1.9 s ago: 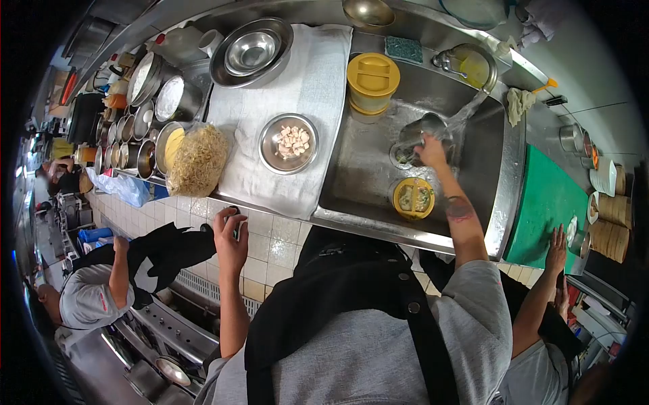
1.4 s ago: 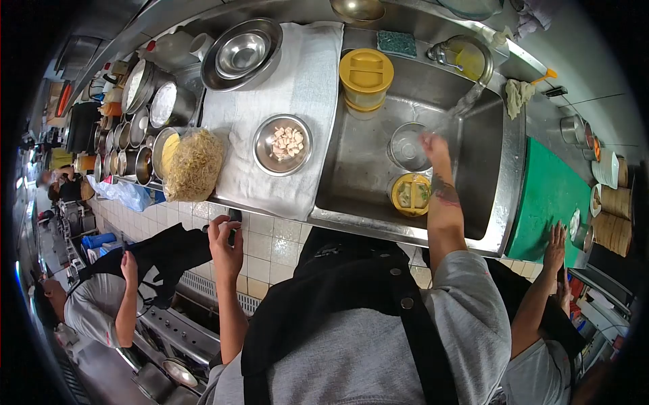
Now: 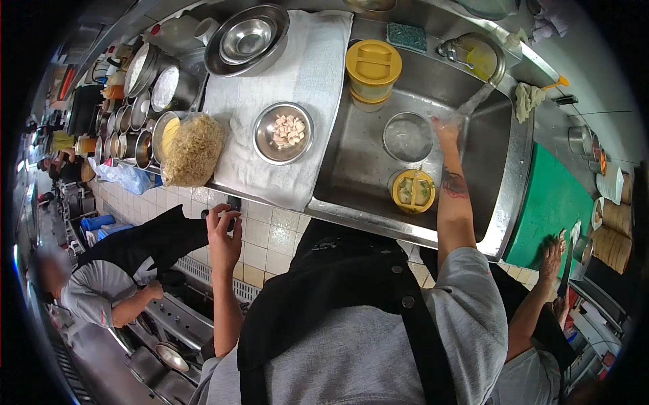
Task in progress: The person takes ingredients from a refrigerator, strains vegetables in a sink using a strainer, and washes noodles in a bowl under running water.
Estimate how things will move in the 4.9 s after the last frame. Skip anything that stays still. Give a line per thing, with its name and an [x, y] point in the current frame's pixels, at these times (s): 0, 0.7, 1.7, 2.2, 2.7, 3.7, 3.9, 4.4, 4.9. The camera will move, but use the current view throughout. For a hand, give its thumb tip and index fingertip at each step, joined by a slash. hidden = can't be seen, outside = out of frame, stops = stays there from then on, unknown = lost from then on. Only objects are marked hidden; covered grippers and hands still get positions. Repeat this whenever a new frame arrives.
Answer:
small steel pot: [408, 139] [408, 139] [410, 129] [370, 177] [364, 177] [365, 151] stops
clear plastic bean sprout bag: [193, 151] [193, 151] [193, 151] [193, 151] [193, 151] [193, 153] [194, 151] [184, 156] [379, 154]
left hand: [238, 222]/[237, 214] [238, 225]/[237, 218] [240, 231]/[237, 230] [242, 230]/[242, 225] [234, 221]/[230, 213] [190, 191]/[170, 175] [199, 184]/[176, 168] [192, 192]/[164, 176] [379, 207]/[345, 171]
right hand: [436, 116]/[440, 117] [471, 66]/[469, 51] [403, 146]/[404, 143] [359, 166]/[360, 162] [336, 155]/[347, 151] [226, 145]/[228, 113] [205, 151]/[200, 120] [192, 161]/[178, 130] [403, 183]/[396, 133]

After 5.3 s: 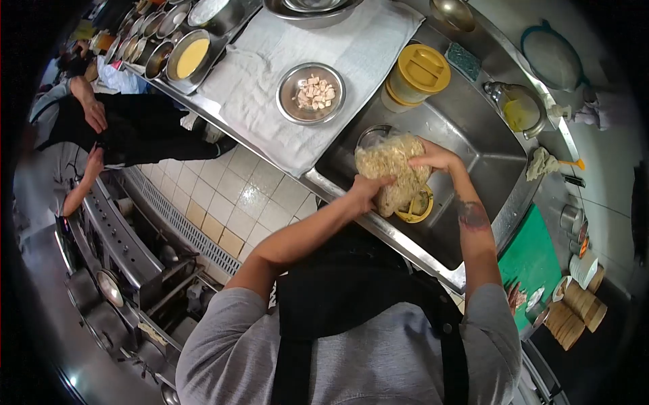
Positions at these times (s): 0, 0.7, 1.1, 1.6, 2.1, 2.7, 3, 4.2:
clear plastic bean sprout bag: [393, 170] [386, 154] [386, 153] [382, 151] [387, 150] [380, 147] [381, 146] [384, 152]
left hand: [395, 175]/[388, 170] [382, 159]/[363, 152] [381, 151]/[361, 145] [381, 152]/[366, 146] [374, 149]/[368, 145] [398, 153]/[396, 151] [395, 150]/[395, 146] [381, 152]/[372, 144]
right hand: [408, 163]/[405, 145] [396, 139]/[407, 143] [393, 134]/[404, 139] [405, 150]/[405, 147] [407, 148]/[408, 147] [406, 155]/[407, 151] [393, 152]/[392, 136] [394, 141]/[395, 144]

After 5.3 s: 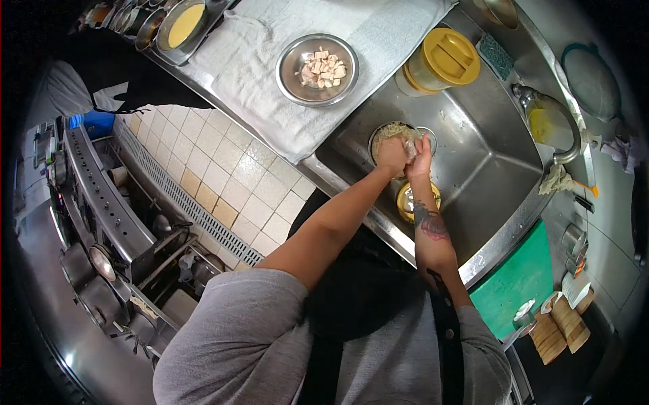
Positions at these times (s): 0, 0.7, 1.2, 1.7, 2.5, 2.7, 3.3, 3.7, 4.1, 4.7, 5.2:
clear plastic bean sprout bag: [404, 144] [396, 147] [399, 133] [397, 139] [369, 136] [373, 138] [386, 133] [391, 140] [387, 141] [361, 135] [364, 140]
left hand: [403, 147]/[402, 148] [383, 143]/[381, 144] [392, 138]/[382, 132] [402, 150]/[399, 144] [351, 179]/[354, 169] [352, 182]/[356, 162] [380, 151]/[378, 143] [384, 140]/[390, 146] [378, 133]/[385, 136] [369, 141]/[370, 141] [376, 148]/[375, 144]
right hand: [426, 134]/[420, 148] [391, 139]/[388, 145] [394, 119]/[395, 121] [450, 149]/[451, 145] [479, 143]/[482, 133] [455, 145]/[458, 137] [439, 142]/[439, 135] [499, 163]/[500, 158] [476, 163]/[477, 159] [502, 139]/[503, 139] [413, 173]/[419, 167]

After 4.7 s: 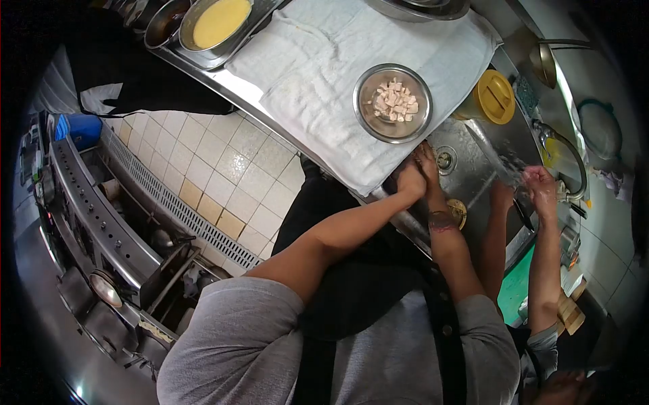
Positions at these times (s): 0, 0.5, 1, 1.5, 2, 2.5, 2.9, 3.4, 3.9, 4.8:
clear plastic bean sprout bag: [411, 162] [421, 171] [450, 169] [401, 279] [320, 352] [345, 374] [342, 370] [354, 341] [383, 321] hidden
left hand: [420, 169]/[417, 167] [440, 184]/[436, 178] [434, 163]/[434, 146] [387, 272]/[385, 276] [320, 347]/[321, 345] [342, 378]/[348, 381] [352, 381]/[356, 379] [285, 270]/[279, 262] [284, 278]/[281, 273] [365, 299]/[361, 289]
right hand: [529, 175]/[529, 174] [459, 200]/[464, 195] [436, 183]/[441, 174] [370, 295]/[388, 285] [313, 361]/[320, 360] [349, 372]/[352, 369] [345, 374]/[347, 373] [353, 342]/[354, 338] [404, 322]/[406, 317] [527, 295]/[526, 290]

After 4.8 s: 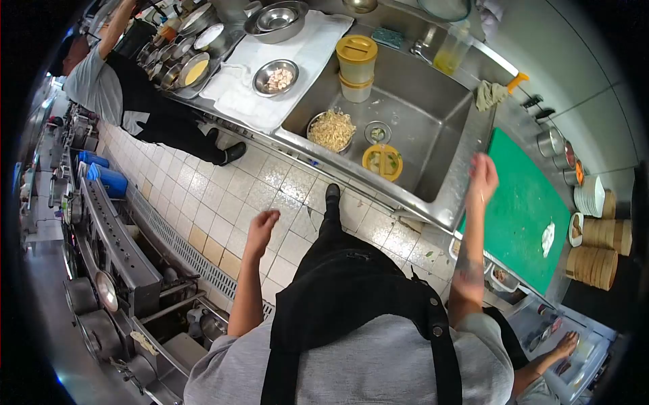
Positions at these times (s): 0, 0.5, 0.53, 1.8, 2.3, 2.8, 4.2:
small steel pot: [331, 133] [330, 127] [330, 128] [368, 118] [381, 126] stops
bean sprouts: [332, 131] [331, 124] [331, 125] [371, 121] [386, 126] stops
left hand: [277, 215]/[279, 213] [313, 95]/[321, 101] [313, 97]/[322, 102] [368, 118]/[349, 115] [375, 123]/[372, 107] [387, 117]/[372, 110] [381, 111]/[367, 120]
right hand: [480, 157]/[478, 156] [428, 65]/[425, 70] [429, 64]/[426, 69] [372, 112]/[366, 99] [388, 130]/[388, 122] [384, 124]/[386, 114] [387, 107]/[396, 108]

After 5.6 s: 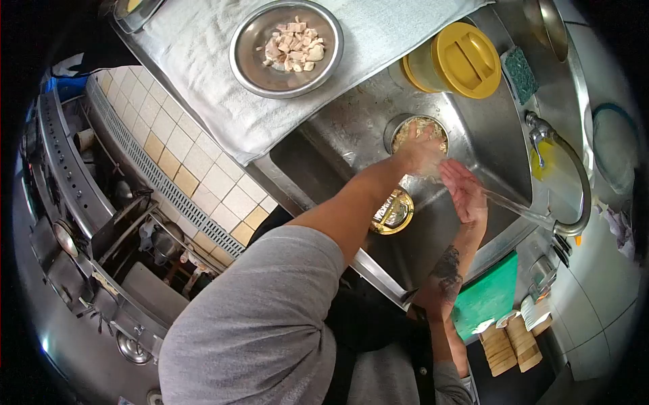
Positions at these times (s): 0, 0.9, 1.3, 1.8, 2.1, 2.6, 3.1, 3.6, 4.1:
small steel pot: [414, 142] [414, 142] [414, 142] [414, 142] [414, 142] [414, 142] [414, 142] [415, 144] [429, 145]
bean sprouts: [418, 139] [420, 142] [432, 140] [430, 142] [422, 148] [426, 155] [426, 155] [423, 146] [442, 150]
left hand: [432, 175]/[446, 158] [430, 161]/[444, 145] [428, 152]/[434, 128] [430, 150]/[435, 129] [439, 160]/[445, 140] [505, 164]/[508, 172] [507, 181]/[510, 170] [397, 155]/[393, 141] [418, 150]/[402, 115]
right hand: [440, 275]/[446, 259] [464, 176]/[452, 158] [430, 148]/[445, 144] [432, 150]/[442, 145] [465, 176]/[459, 166] [521, 172]/[537, 163] [512, 164]/[529, 160] [425, 151]/[447, 141] [445, 149]/[463, 146]

